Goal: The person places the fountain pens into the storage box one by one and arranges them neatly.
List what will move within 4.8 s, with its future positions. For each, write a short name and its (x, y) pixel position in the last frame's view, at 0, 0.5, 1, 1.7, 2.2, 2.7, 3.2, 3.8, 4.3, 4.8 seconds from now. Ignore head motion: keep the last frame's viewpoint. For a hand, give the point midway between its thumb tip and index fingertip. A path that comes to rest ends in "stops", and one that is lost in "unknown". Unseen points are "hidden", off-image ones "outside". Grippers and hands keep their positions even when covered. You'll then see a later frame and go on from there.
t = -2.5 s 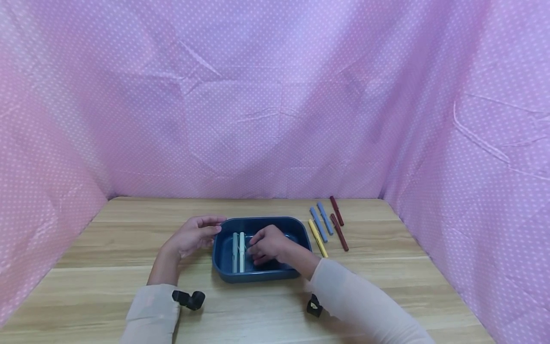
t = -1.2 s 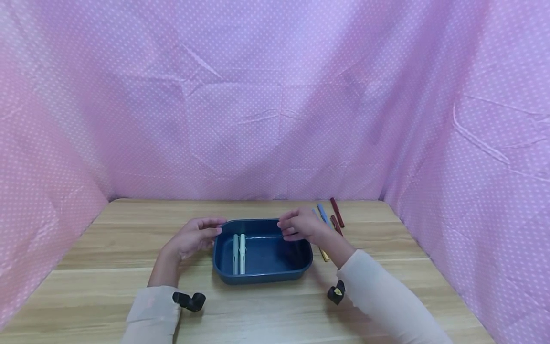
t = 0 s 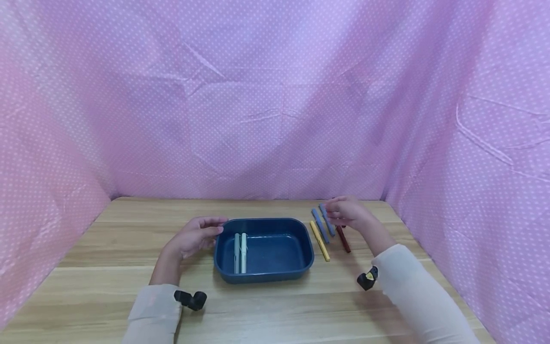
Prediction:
dark red fountain pen: (342, 234) (342, 234) (342, 234) (341, 234) (341, 234) (341, 234) (343, 235) (343, 231) (342, 226) (338, 223)
right hand: (324, 208) (336, 212) (342, 222) (341, 232) (339, 234) (339, 234) (341, 234) (341, 229) (341, 222) (337, 219)

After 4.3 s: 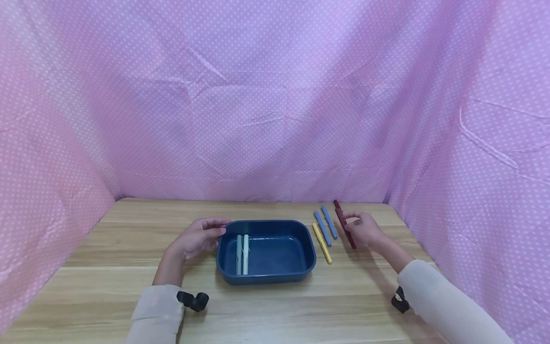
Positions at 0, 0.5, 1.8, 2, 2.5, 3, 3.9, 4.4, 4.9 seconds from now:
dark red fountain pen: (345, 228) (341, 226) (324, 222) (321, 221) (315, 221) (307, 223) (286, 225) (275, 231) (269, 239)
right hand: (344, 225) (340, 221) (323, 217) (321, 216) (316, 216) (307, 217) (283, 220) (273, 226) (266, 233)

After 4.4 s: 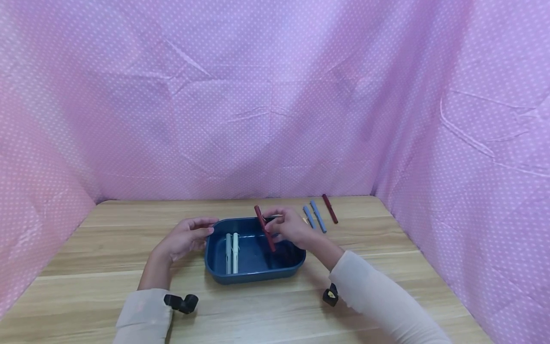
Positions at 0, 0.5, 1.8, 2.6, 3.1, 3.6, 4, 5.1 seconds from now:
dark red fountain pen: (265, 228) (259, 237) (251, 252) (243, 253) stops
right hand: (262, 224) (255, 232) (248, 250) (240, 251) (240, 253) (247, 248) (256, 240) (285, 212)

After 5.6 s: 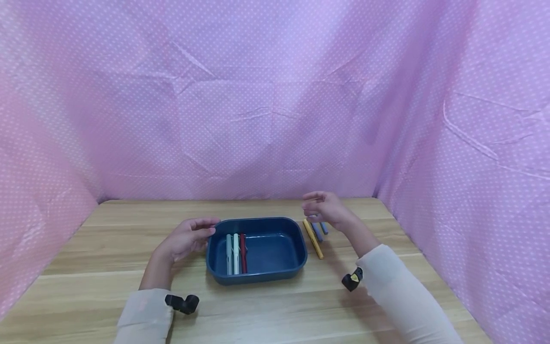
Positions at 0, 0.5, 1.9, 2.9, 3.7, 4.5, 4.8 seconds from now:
right hand: (302, 203) (317, 199) (335, 206) (333, 205) stops

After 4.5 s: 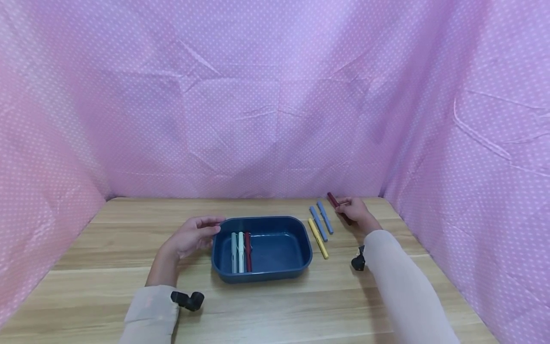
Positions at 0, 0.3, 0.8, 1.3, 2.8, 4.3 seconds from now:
dark red fountain pen: (339, 208) (340, 209) (339, 209) (339, 207) (322, 208) (298, 218)
right hand: (337, 208) (336, 208) (336, 208) (337, 207) (319, 208) (292, 218)

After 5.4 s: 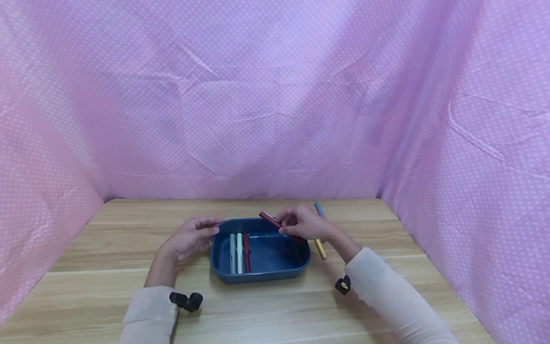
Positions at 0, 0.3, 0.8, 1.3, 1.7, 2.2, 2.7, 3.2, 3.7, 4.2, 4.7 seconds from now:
dark red fountain pen: (283, 227) (281, 232) (276, 239) (272, 245) (269, 250) (266, 253) (266, 253) (264, 254) (261, 253) (259, 255) (256, 256)
right hand: (275, 229) (273, 233) (268, 240) (266, 247) (263, 250) (259, 256) (262, 254) (260, 256) (257, 256) stops

